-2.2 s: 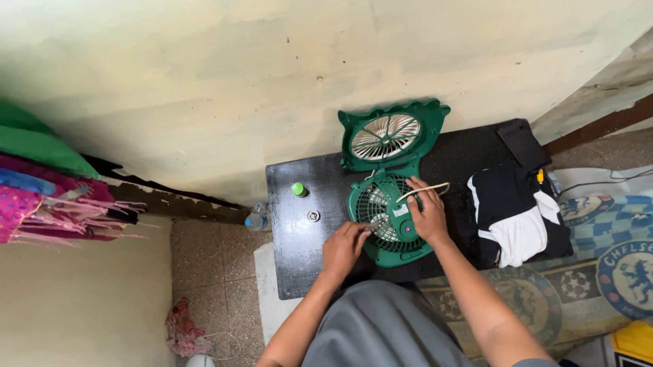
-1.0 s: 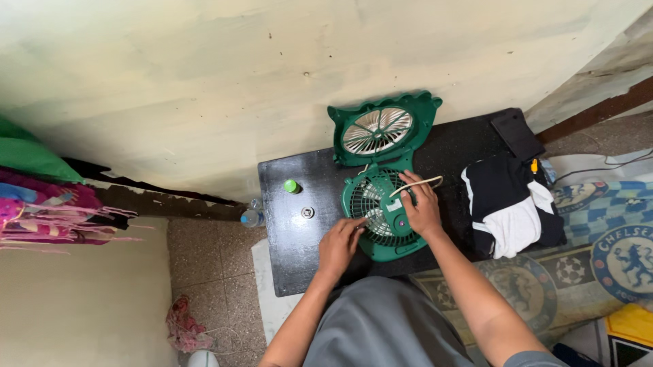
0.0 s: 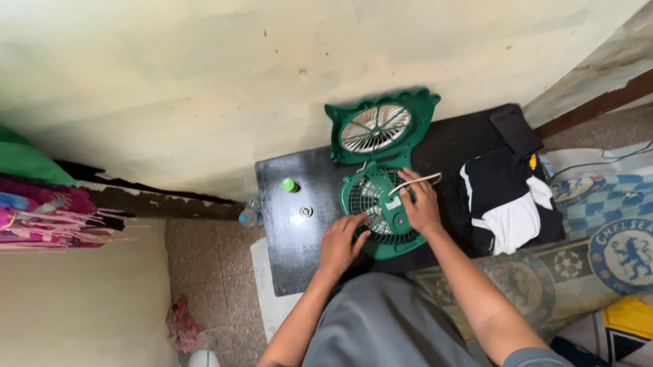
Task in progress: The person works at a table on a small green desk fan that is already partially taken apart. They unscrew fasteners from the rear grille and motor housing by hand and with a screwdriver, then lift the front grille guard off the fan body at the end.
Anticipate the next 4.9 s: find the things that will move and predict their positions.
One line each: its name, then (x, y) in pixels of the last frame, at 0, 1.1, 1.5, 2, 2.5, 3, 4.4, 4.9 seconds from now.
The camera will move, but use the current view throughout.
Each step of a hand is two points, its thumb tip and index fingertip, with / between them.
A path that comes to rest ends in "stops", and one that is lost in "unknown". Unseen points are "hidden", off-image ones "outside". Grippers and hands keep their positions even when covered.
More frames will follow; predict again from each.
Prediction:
small screwdriver: (364, 221) (359, 242) (363, 242) (365, 238) (370, 236) stops
left hand: (367, 232)/(363, 215) (357, 249)/(359, 238) (360, 250)/(361, 238) (363, 248)/(364, 236) (372, 244)/(373, 233) (374, 250)/(370, 233) (375, 249)/(365, 241) (366, 252)/(376, 238)

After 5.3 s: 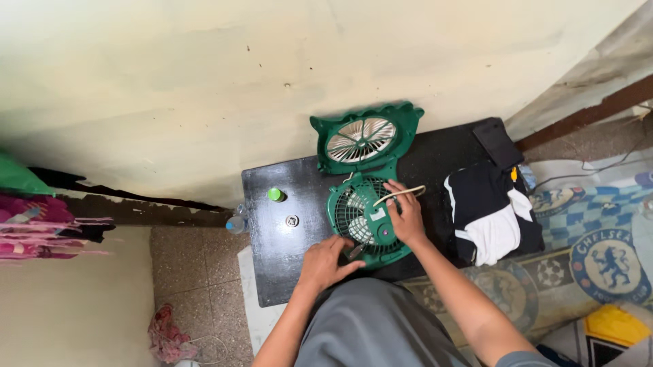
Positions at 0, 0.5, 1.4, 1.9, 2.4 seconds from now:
left hand: (360, 264)/(346, 247) (356, 254)/(342, 261) (349, 268)/(351, 247) (356, 250)/(344, 266) (360, 256)/(354, 253)
right hand: (387, 198)/(385, 183) (383, 205)/(380, 188) (383, 252)/(378, 190) (387, 247)/(381, 184) (386, 240)/(384, 182)

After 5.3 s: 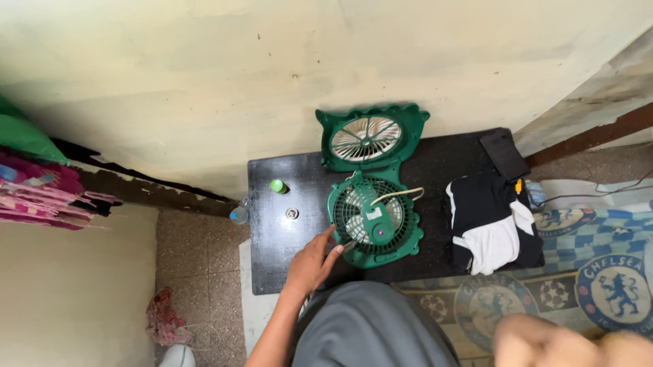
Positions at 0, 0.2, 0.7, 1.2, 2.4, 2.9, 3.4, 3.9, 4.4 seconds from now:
small screwdriver: (346, 247) (345, 248) (347, 245) (349, 247) (324, 257) (354, 262) (427, 241) (415, 227) (402, 221)
left hand: (341, 248)/(332, 225) (353, 259)/(344, 227) (351, 247)/(343, 248) (348, 255)/(351, 243) (328, 258)/(324, 250) (357, 270)/(349, 260) (381, 250)/(380, 215) (385, 251)/(368, 203) (386, 251)/(366, 199)
right hand: outside (456, 212)/(445, 210) (395, 216)/(399, 196) (395, 212)/(400, 191) (395, 217)/(403, 192) (363, 274)/(360, 253) (417, 244)/(421, 235) (407, 229)/(405, 219) (399, 226)/(395, 214)

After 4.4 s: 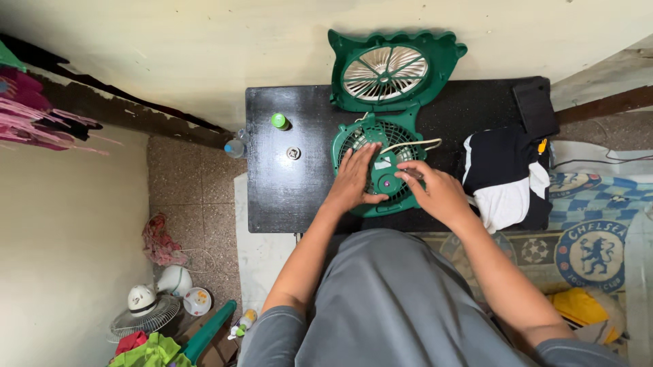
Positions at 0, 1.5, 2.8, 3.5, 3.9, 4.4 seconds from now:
small screwdriver: (410, 172) (393, 161) (393, 158) (394, 158) (391, 159) (399, 161)
left hand: (387, 201)/(373, 145) (383, 199)/(378, 153) (387, 199)/(381, 153) (381, 188)/(376, 155) (382, 188)/(377, 156) (388, 188)/(382, 150)
right hand: (406, 177)/(403, 165) (380, 161)/(397, 166) (383, 158)/(381, 150) (384, 168)/(387, 154) (378, 169)/(385, 158) (392, 169)/(391, 155)

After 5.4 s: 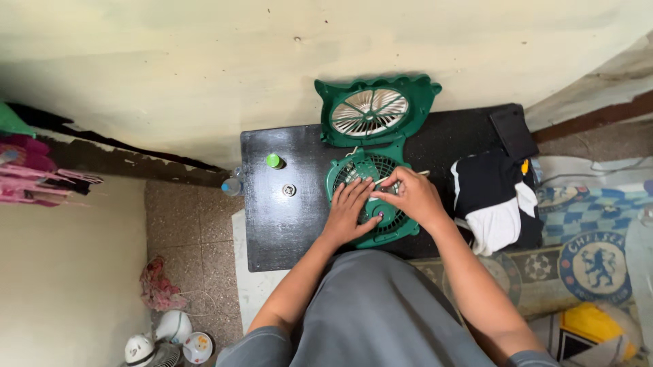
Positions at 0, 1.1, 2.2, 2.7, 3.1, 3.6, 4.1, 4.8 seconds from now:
right hand: (376, 195)/(389, 186) (374, 205)/(380, 179) (376, 201)/(374, 173) (372, 203)/(378, 157) (380, 199)/(379, 165) (381, 199)/(385, 170) (378, 196)/(373, 171) (379, 197)/(369, 177)

